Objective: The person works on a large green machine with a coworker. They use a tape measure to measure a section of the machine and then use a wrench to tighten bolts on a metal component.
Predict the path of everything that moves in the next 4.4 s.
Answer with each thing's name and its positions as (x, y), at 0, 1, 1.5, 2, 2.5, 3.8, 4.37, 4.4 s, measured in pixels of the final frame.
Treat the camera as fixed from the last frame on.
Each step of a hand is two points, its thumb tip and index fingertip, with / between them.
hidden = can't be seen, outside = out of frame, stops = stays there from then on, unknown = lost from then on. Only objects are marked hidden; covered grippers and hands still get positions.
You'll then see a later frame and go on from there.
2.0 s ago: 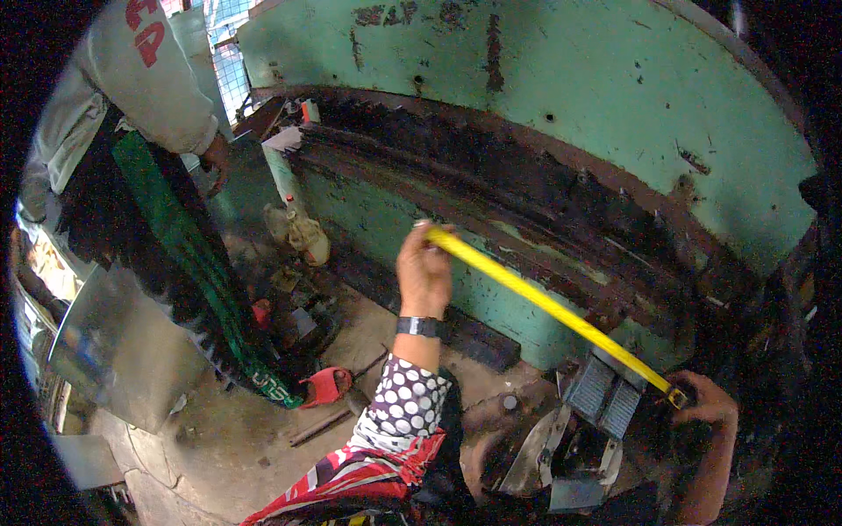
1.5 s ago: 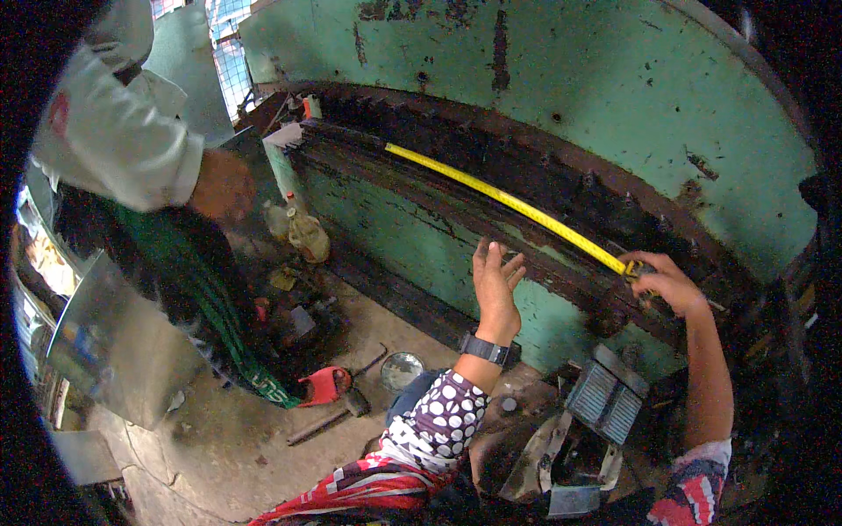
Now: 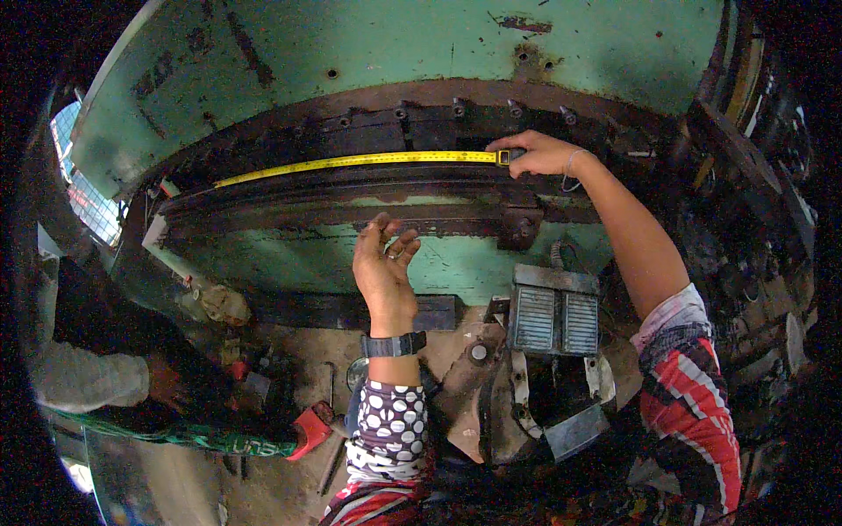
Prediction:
yellow and black tape measure: (510, 156) (522, 205) (558, 236) (608, 224) (586, 193) (538, 160) (564, 266) (564, 270)
left hand: (371, 227)/(384, 218) (377, 195)/(350, 205) (370, 186)/(377, 193) (363, 173)/(372, 177) (358, 174)/(351, 178) (424, 186)/(416, 185) (381, 131)/(353, 131) (377, 128)/(344, 128)
right hand: (515, 175)/(486, 151) (523, 216)/(504, 188) (568, 240)/(545, 205) (612, 230)/(592, 199) (586, 206)/(565, 179) (544, 182)/(527, 164) (565, 289)/(557, 250) (563, 297)/(556, 256)

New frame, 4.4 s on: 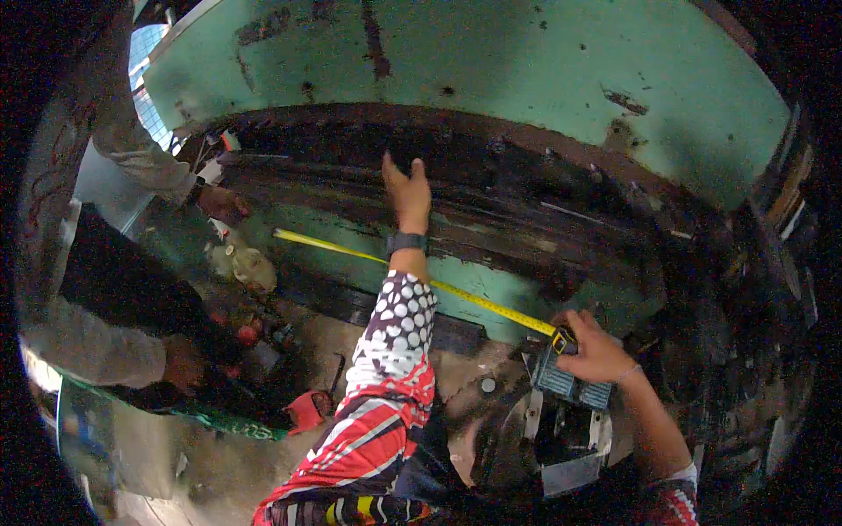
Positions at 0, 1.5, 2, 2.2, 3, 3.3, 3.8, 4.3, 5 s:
yellow and black tape measure: (564, 341) (609, 353) (564, 338) (570, 280) (503, 478) outside stops
left hand: (415, 163)/(384, 156) (566, 355)/(558, 339) (536, 346)/(528, 304) (458, 287)/(451, 270) (474, 286)/(469, 271) (442, 241)/(414, 226) (492, 248)/(393, 227) (509, 254)/(386, 227) (489, 249)/(373, 230)
right hand: (563, 362)/(566, 320) (604, 373)/(594, 317) (552, 348)/(559, 301) (559, 277)/(572, 254) (494, 482)/(494, 461) (527, 474)/(530, 453) (604, 187)/(588, 184) (597, 185)/(582, 182) (586, 193)/(570, 188)

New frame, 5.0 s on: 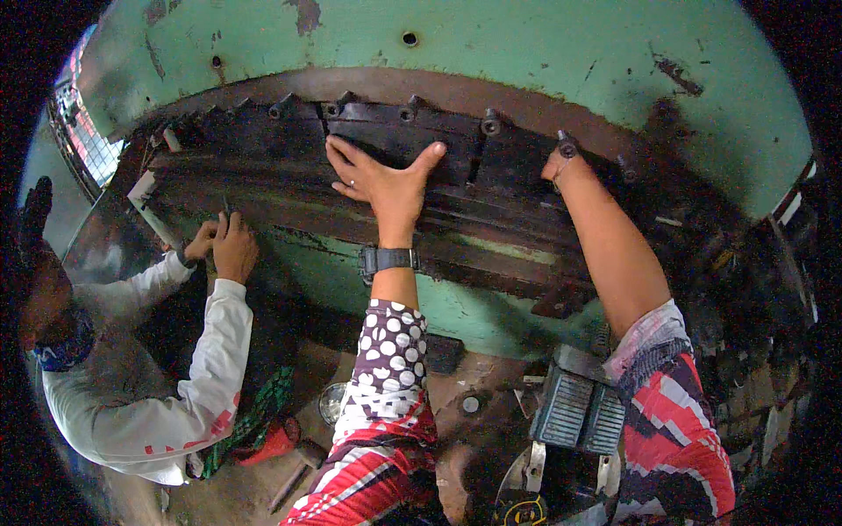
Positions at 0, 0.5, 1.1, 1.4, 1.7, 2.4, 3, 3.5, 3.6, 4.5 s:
right hand: (526, 121)/(510, 120) (522, 125)/(505, 123) (516, 124)/(500, 122) (520, 125)/(504, 123) (520, 126)/(504, 124) (535, 171)/(534, 154) (595, 433)/(631, 362) (593, 436)/(596, 407) stops

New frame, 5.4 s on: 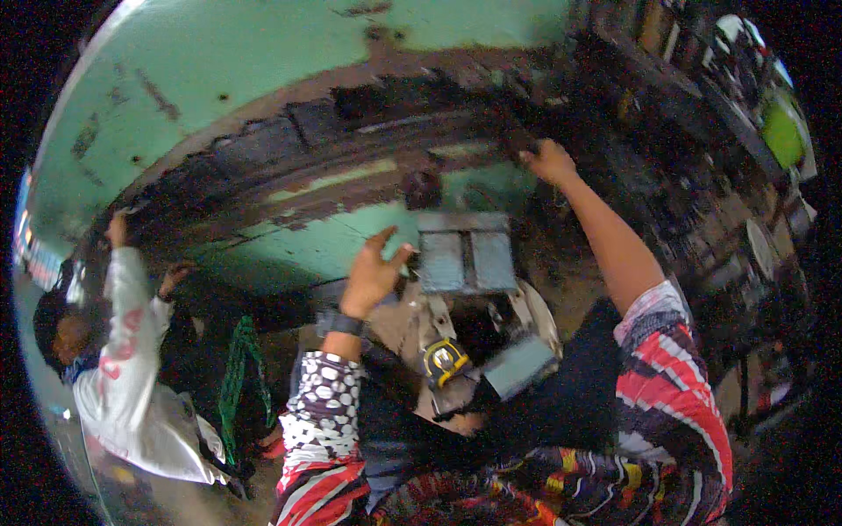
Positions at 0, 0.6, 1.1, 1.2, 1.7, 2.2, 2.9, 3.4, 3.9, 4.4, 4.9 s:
long hex key wrench: (529, 149) (554, 137) (399, 105) (395, 101) (394, 101) (380, 61) (385, 109) (329, 115) (385, 129) (356, 146) (331, 151)
left hand: (409, 249)/(392, 231) (402, 232)/(389, 215) (408, 224)/(396, 211) (405, 226)/(394, 212) (405, 227)/(394, 212) (408, 228)/(398, 209) (406, 226)/(396, 210) (364, 209)/(340, 196) (369, 217)/(350, 203) (363, 208)/(343, 195) (340, 206)/(316, 197)
right hand: (518, 157)/(535, 146) (551, 135)/(547, 140) (406, 118)/(414, 102) (395, 113)/(404, 94) (377, 114)/(379, 104) (366, 100)/(375, 92) (367, 110)/(376, 101) (318, 143)/(322, 114) (405, 155)/(404, 134) (357, 181)/(352, 160) (331, 136)/(332, 133)

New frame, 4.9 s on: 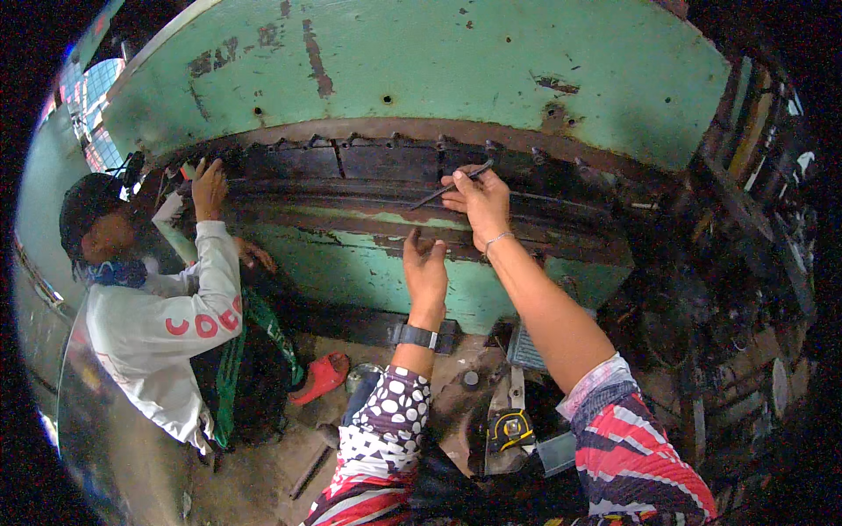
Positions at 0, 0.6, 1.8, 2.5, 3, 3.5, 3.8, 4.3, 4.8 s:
long hex key wrench: (450, 187) (449, 211) (541, 142) (522, 177) (476, 180) (486, 119) (483, 140) (426, 161) (467, 185)
left hand: (440, 241)/(417, 226) (442, 250)/(421, 237) (461, 251)/(453, 240) (456, 256)/(448, 243) (458, 257)/(449, 246) (464, 252)/(454, 239) (460, 255)/(450, 242) (428, 250)/(409, 236) (429, 247)/(412, 230)
right hand: (456, 173)/(456, 172) (457, 203)/(451, 200) (494, 169)/(507, 167) (488, 171)/(499, 176) (462, 182)/(473, 178) (449, 164)/(462, 156) (443, 166)/(462, 161) (408, 196)/(408, 159) (473, 246)/(478, 205)

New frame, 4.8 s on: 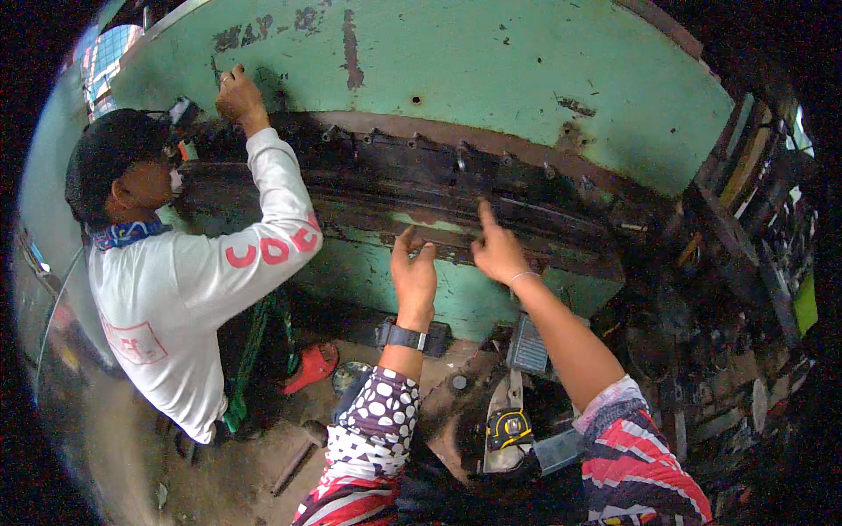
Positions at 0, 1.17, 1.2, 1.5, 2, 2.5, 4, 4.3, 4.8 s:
long hex key wrench: (474, 181) (393, 106) (397, 102) (492, 92) (493, 118) (494, 161) (452, 170) (439, 147) (422, 107)
left hand: (431, 245)/(415, 227) (424, 238)/(414, 226) (423, 239)/(412, 227) (418, 229)/(412, 217) (422, 244)/(417, 233) (427, 246)/(423, 236) (439, 247)/(435, 235) stops
right hand: (479, 245)/(486, 202) (388, 123)/(395, 114) (388, 115)/(398, 112) (489, 80)/(485, 90) (504, 100)/(507, 84) (506, 173)/(530, 163) (446, 177)/(458, 168) (429, 156)/(439, 146) (407, 135)/(415, 120)

